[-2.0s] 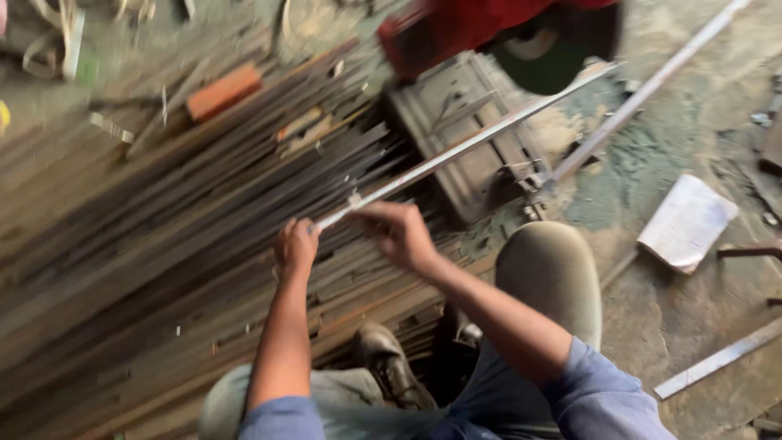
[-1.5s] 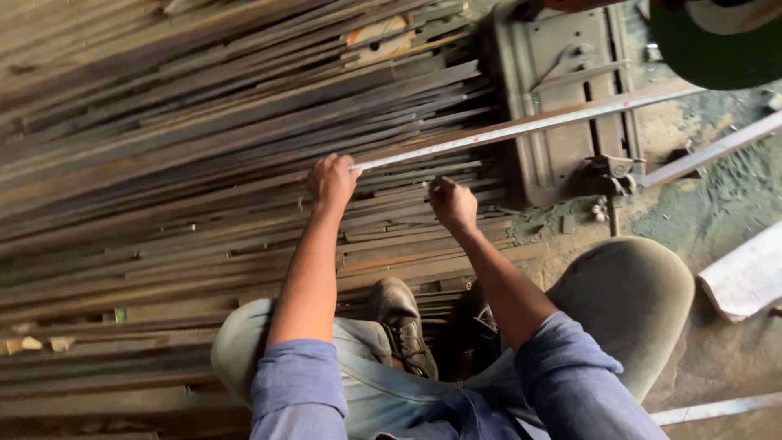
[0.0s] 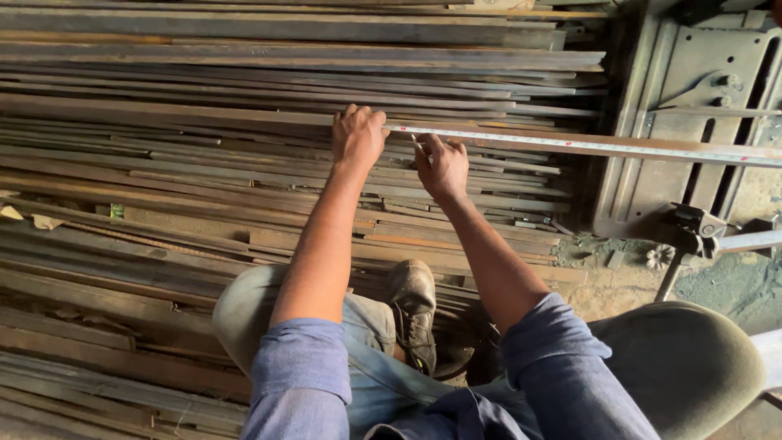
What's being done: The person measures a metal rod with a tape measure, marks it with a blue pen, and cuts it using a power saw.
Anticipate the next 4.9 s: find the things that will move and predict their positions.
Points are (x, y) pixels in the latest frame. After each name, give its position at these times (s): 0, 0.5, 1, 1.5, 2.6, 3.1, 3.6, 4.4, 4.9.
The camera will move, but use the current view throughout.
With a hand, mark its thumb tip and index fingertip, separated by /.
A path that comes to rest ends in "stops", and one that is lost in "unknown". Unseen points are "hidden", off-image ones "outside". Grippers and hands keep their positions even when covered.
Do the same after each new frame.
blue tape measure: (376, 127) (379, 127) (378, 128) (381, 121) (437, 156) (426, 156) (415, 156) stops
long rusty metal rod: (409, 127) (408, 128) (412, 129) (435, 129) (527, 110) (527, 110) (486, 87) (481, 83) (515, 99)
red chop saw: (709, 73) (709, 73) (709, 73) (709, 73) (709, 73) (709, 73) outside outside outside
small white marking pen: (415, 141) (414, 138) (415, 139) (600, 167) stops
left hand: (387, 129)/(379, 125) (387, 130)/(380, 125) (387, 132)/(380, 129) (406, 128)/(397, 118) (472, 159)/(463, 134) (490, 151)/(468, 137) (390, 93)/(388, 48) (391, 80)/(398, 61) (520, 101)/(534, 67)
right hand: (418, 147)/(419, 140) (418, 145)/(418, 139) (419, 150)/(417, 146) (586, 171)/(587, 160) (570, 159)/(544, 153) (562, 146)/(535, 148) outside outside unknown

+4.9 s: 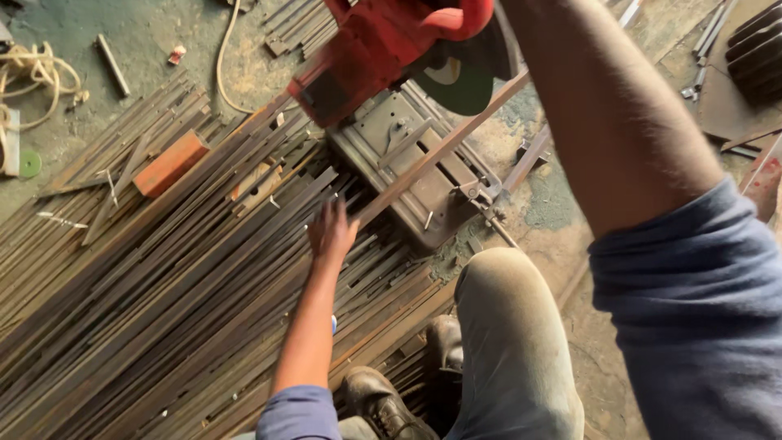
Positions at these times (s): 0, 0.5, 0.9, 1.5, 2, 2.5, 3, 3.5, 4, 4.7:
long rusty metal rod: (336, 238) (314, 248) (318, 240) (333, 221) (335, 219) (335, 216) (336, 215) (338, 209) (347, 206) (352, 207)
red chop saw: (403, 35) (422, 55) (436, 69) (435, 108) (431, 109) (432, 109) (435, 110) (437, 105) (447, 110) (448, 111)
left hand: (352, 225)/(339, 202) (279, 298)/(262, 280) (294, 270)/(278, 263) (309, 249)/(293, 242) (309, 247)/(292, 241) (309, 248)/(292, 241) (311, 247)/(293, 240) (310, 243)/(294, 238) (316, 242)/(303, 235) (315, 245)/(303, 239)

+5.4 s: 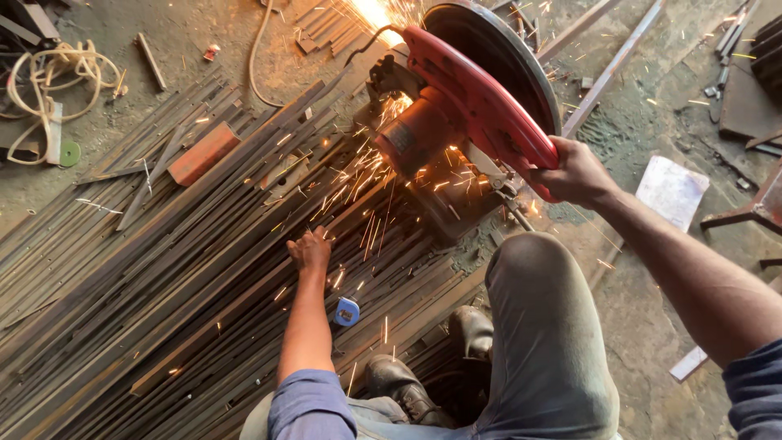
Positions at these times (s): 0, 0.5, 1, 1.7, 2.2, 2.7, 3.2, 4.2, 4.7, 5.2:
long rusty metal rod: (364, 204) (286, 262) (280, 267) hidden hidden hidden hidden hidden hidden hidden
red chop saw: (461, 106) (458, 122) (406, 55) (411, 78) stops
grey square metal bar: (605, 78) (605, 78) (605, 78) (605, 78) (605, 78) (605, 78) (605, 78) (605, 78) (605, 78) (606, 47)
left hand: (331, 240)/(321, 236) (328, 239)/(318, 226) (263, 297)/(243, 287) (259, 303)/(246, 284) (313, 372)/(305, 349) (323, 368)/(315, 327) (338, 288)/(318, 263) (556, 165)/(529, 125) unknown
right hand: (525, 173)/(529, 157) (522, 185)/(522, 168) (468, 46)/outside (543, 192)/(545, 184) unknown

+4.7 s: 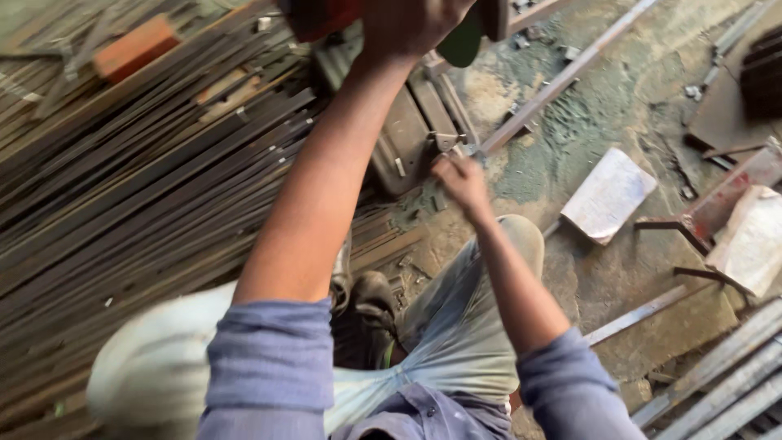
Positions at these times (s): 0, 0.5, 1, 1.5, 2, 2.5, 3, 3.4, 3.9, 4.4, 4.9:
grey square metal bar: (568, 76) (560, 67) (551, 70) (541, 113) (557, 105) (541, 118) (556, 88) (578, 64) (603, 70) (654, 90) (668, 87)
right hand: (439, 166)/(438, 173) (492, 128)/(504, 135) (484, 150)/(480, 153) (420, 199)/(415, 194) (408, 213)/(406, 201) (464, 143)/(475, 141) (480, 140)/(480, 138) (478, 169)/(491, 135) (507, 161)/(503, 140) (535, 177)/(522, 159) (532, 185)/(521, 159)

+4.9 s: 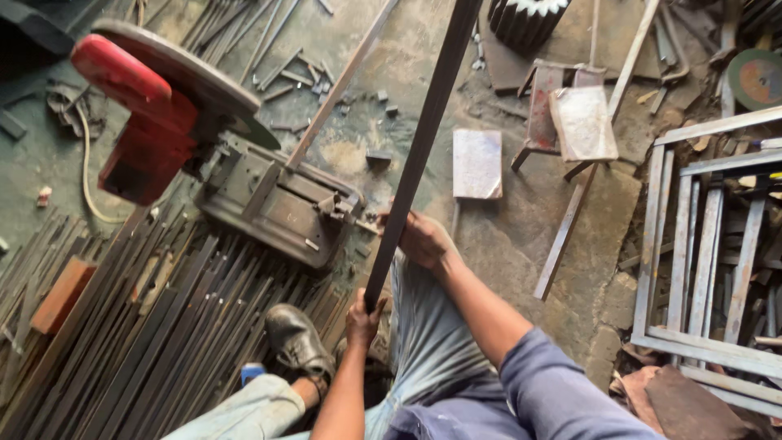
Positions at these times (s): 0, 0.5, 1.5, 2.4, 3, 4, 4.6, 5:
grey square metal bar: (436, 104) (459, 103) (422, 71) (421, 75) (421, 130) (417, 139) (417, 136) (419, 131)
left hand: (387, 293)/(370, 292) (387, 297)/(369, 294) (393, 300)/(371, 290) (393, 300)/(376, 296) (394, 310)/(381, 306) stops
right hand: (410, 213)/(393, 201) (424, 209)/(406, 197) (396, 234)/(380, 221) (398, 232)/(379, 221) (404, 237)/(383, 227) stops

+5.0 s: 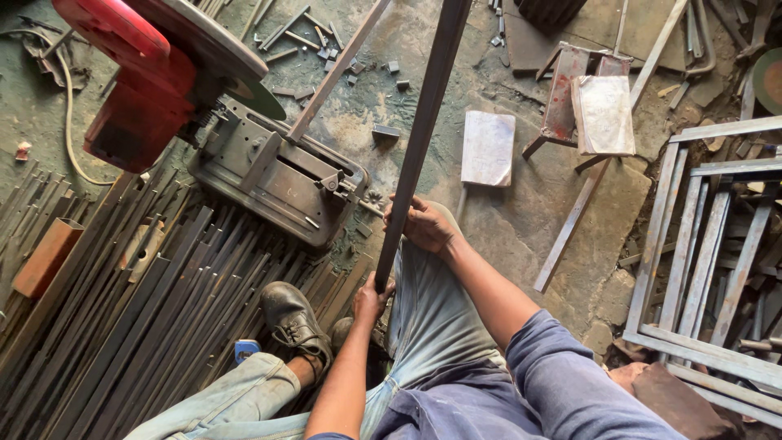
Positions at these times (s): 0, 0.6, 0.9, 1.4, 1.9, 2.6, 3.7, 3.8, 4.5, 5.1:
grey square metal bar: (431, 95) (430, 92) (430, 84) (442, 65) (441, 58) (463, 95) (331, 192) (327, 204) (316, 175) (317, 160)
left hand: (395, 283)/(380, 277) (396, 283)/(380, 275) (396, 282)/(381, 277) (395, 275)/(380, 270) (391, 270)/(377, 271) (367, 265)/(356, 260) (261, 329)/(241, 314) (260, 327)/(239, 316) (267, 281)/(247, 281) (311, 132)/(296, 114)
right hand: (410, 211)/(391, 197) (410, 212)/(391, 198) (409, 210)/(390, 196) (414, 200)/(395, 185) (414, 183)/(395, 172) (419, 181)/(399, 180) (336, 234)/(340, 224) (333, 235)/(336, 227) (381, 193)/(385, 201) (373, 197)/(382, 210)

